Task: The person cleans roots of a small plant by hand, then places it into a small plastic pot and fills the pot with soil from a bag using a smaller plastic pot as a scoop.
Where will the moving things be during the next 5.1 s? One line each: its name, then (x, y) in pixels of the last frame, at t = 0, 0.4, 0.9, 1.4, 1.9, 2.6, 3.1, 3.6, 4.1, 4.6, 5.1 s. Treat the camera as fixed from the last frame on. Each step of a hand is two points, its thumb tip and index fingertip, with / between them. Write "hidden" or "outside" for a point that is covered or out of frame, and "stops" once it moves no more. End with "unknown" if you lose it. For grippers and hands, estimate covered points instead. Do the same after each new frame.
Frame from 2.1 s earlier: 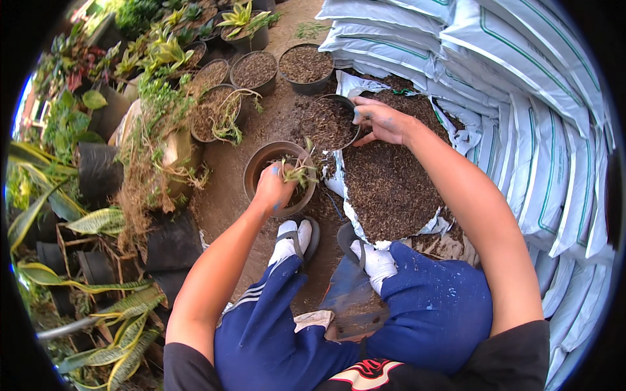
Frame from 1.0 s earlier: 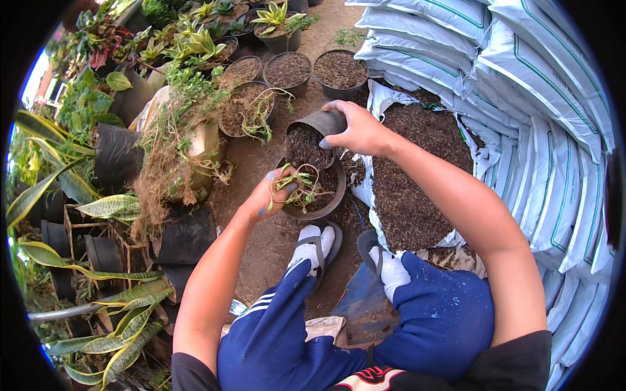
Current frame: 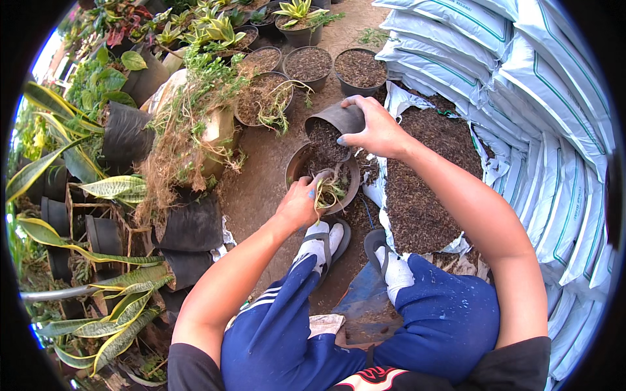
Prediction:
small dark plastic scoop pot: (335, 128) (341, 129) (342, 135) (327, 132) (325, 130) (318, 137) (318, 133) (320, 128) (332, 113) (338, 116) (343, 117)
brown plastic pot: (323, 179) (323, 179) (323, 179) (323, 179) (317, 170) (317, 181) (313, 168) (316, 167) stops
small plant with thin stems: (328, 190) (335, 190) (338, 184) (337, 186) (336, 178) (330, 188) (332, 181) (326, 179) (334, 174) (317, 160) (311, 166)
left hand: (322, 208)/(324, 176) (347, 204)/(329, 171) (336, 213)/(332, 170) (325, 210)/(328, 187) (320, 204)/(319, 193) (311, 217)/(325, 189) (314, 207)/(325, 181) (315, 188)/(317, 177) (330, 188)/(334, 170) (307, 165)/(308, 150) (304, 168)/(292, 156)
right hand: (344, 141)/(347, 105) (350, 140)/(354, 107) (354, 144)/(355, 111) (345, 152)/(334, 117) (344, 150)/(334, 113) (343, 159)/(325, 125) (343, 159)/(326, 125) (343, 153)/(329, 118) (349, 140)/(347, 100) (354, 140)/(354, 103) (360, 136)/(361, 102)

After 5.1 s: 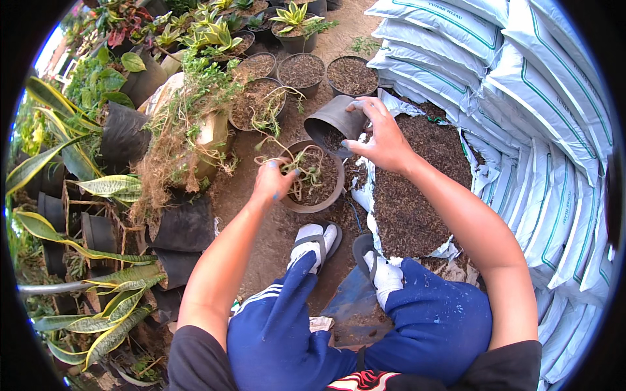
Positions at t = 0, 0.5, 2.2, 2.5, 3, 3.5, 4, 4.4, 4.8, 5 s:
small dark plastic scoop pot: (335, 124) (310, 157) (447, 159) (444, 156) (433, 151) (447, 143) (416, 139) (340, 135) stops
small plant with thin stems: (303, 171) (306, 187) (290, 170) (290, 170) (290, 170) (290, 170) (290, 170) (296, 175) (302, 173) (305, 172)
left hand: (296, 172)/(285, 161) (298, 179)/(289, 167) (421, 158)/(404, 137) (430, 166)/(418, 148) (406, 162)/(409, 144) (379, 180)/(385, 168) (283, 149)/(276, 133) (280, 175)/(278, 168) (284, 168)/(281, 163) (289, 171)/(288, 170)
right hand: (350, 143)/(352, 110) (334, 185)/(316, 149) (440, 177)/(458, 149) (438, 170)/(455, 146) (440, 152)/(442, 145) (465, 142)/(456, 145) (441, 136)/(432, 129) (352, 133)/(355, 114) (354, 134)/(362, 109) (351, 138)/(359, 110)

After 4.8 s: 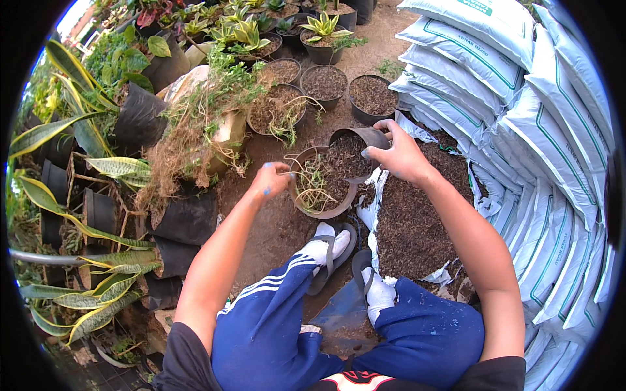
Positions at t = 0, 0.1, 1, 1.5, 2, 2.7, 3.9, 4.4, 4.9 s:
small dark plastic scoop pot: (357, 152) (355, 155) (341, 133) (353, 131) (340, 135) (341, 133) (331, 131) (338, 120) (346, 121)
brown plastic pot: (322, 182) (326, 182) (317, 176) (319, 176) (328, 175) (331, 172) (326, 170) (325, 171) (330, 175)
small plant with thin stems: (311, 183) (314, 183) (303, 175) (308, 172) (318, 173) (315, 171) (313, 172) (314, 174) (324, 176)
left hand: (295, 176)/(292, 170) (299, 179)/(298, 178) (288, 165)/(284, 156) (304, 197)/(295, 209) (306, 175)/(304, 159) (303, 178)/(299, 169) (301, 179)/(298, 177) (304, 186)/(304, 188) (300, 187)/(303, 192)
right hand: (368, 154)/(378, 129) (366, 157)/(376, 131) (349, 149)/(366, 120) (358, 140)/(376, 120) (351, 152)/(364, 123) (354, 150)/(367, 122) (354, 160)/(360, 136) (358, 154)/(368, 131) (363, 158)/(375, 133)

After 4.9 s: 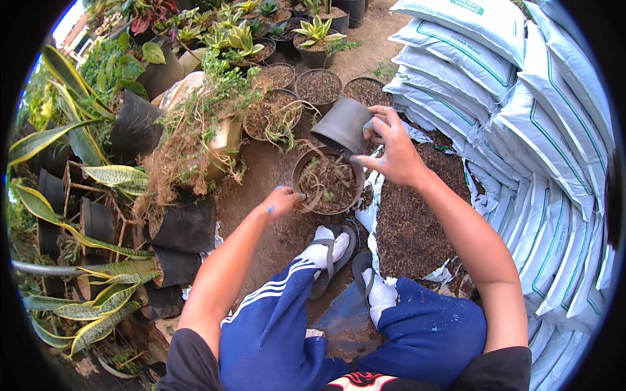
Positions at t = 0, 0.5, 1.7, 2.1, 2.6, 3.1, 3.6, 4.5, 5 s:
small dark plastic scoop pot: (343, 125) (337, 140) (394, 109) (421, 130) (417, 152) (437, 158) (553, 196) (453, 269) (453, 279)
brown plastic pot: (328, 180) (327, 181) (345, 148) (346, 142) (331, 133) stops
small plant with thin stems: (322, 181) (321, 179) (340, 146) (340, 141) (327, 133) stops
left hand: (298, 192)/(301, 197) (298, 192)/(303, 196) (326, 167)/(332, 173) (333, 170)/(336, 168) (329, 159)/(322, 158) (308, 150)/(294, 146) (500, 166)/(492, 147) (422, 267)/(433, 244) (419, 239)/(429, 218)
right hand: (361, 161)/(371, 136) (355, 168)/(363, 144) (403, 129)/(422, 126) (432, 141)/(446, 143) (428, 164)/(444, 163) (435, 168)/(453, 161) (540, 229)/(570, 191) (456, 273)/(458, 286) (445, 278)/(456, 292)

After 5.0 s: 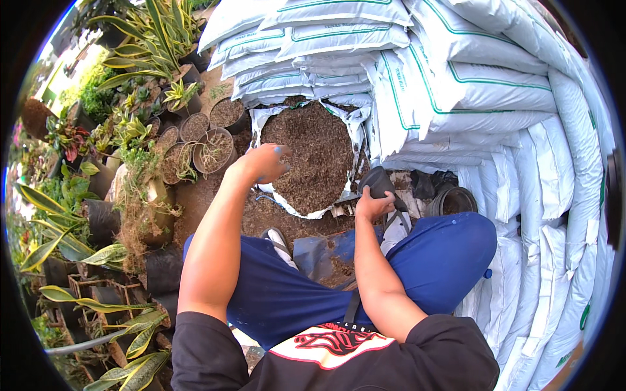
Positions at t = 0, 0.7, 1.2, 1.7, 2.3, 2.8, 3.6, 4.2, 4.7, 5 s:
small dark plastic scoop pot: (377, 185) (370, 182) (365, 176) (338, 214) (320, 162) (350, 191) (319, 129) (324, 148) stops
left hand: (284, 168)/(288, 151) (287, 169)/(292, 155) (286, 167)/(293, 157) (288, 168)/(297, 159) (286, 158)/(296, 151) (295, 154)/(299, 144) (285, 150)/(290, 134) (294, 129)/(310, 118) (373, 148)/(384, 138) (428, 196)/(432, 188)
right hand: (369, 188)/(389, 192) (353, 187)/(374, 191) (363, 176)/(385, 184) (347, 195)/(346, 209) (338, 142)/(326, 162) (356, 168)/(362, 178) (312, 151)/(329, 124) (338, 161)/(340, 149) (407, 167)/(403, 140) (449, 203)/(451, 184)

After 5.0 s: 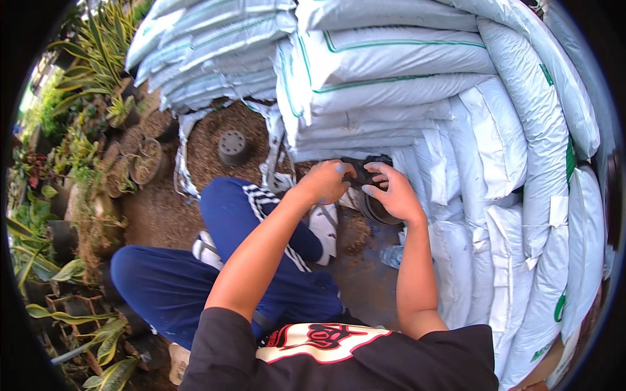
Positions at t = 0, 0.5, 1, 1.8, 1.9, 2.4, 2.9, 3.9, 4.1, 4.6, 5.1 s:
dark gray-brown plastic pot: (379, 203) (387, 197) (389, 197) (398, 194) (400, 194) (266, 117) (127, 169) (184, 199) (168, 214) (174, 213) (174, 213)
left hand: (344, 184)/(350, 175) (356, 216)/(360, 208) (356, 217)/(368, 206) (362, 213)/(366, 203) (362, 184)/(365, 191) (234, 135)/(233, 101) (107, 181)/(110, 169) (115, 213)/(121, 186) (123, 201)/(124, 181) (155, 188)/(166, 165) (177, 180)/(186, 160)
right hand: (367, 190)/(369, 168) (377, 221)/(380, 211) (379, 217)/(378, 213) (393, 211)/(393, 204) (392, 216)/(393, 207) (255, 195)/(247, 186) (149, 167)/(158, 148) (201, 205)/(203, 192) (180, 207)/(186, 188) (220, 134)/(215, 127) (241, 161)/(242, 132)

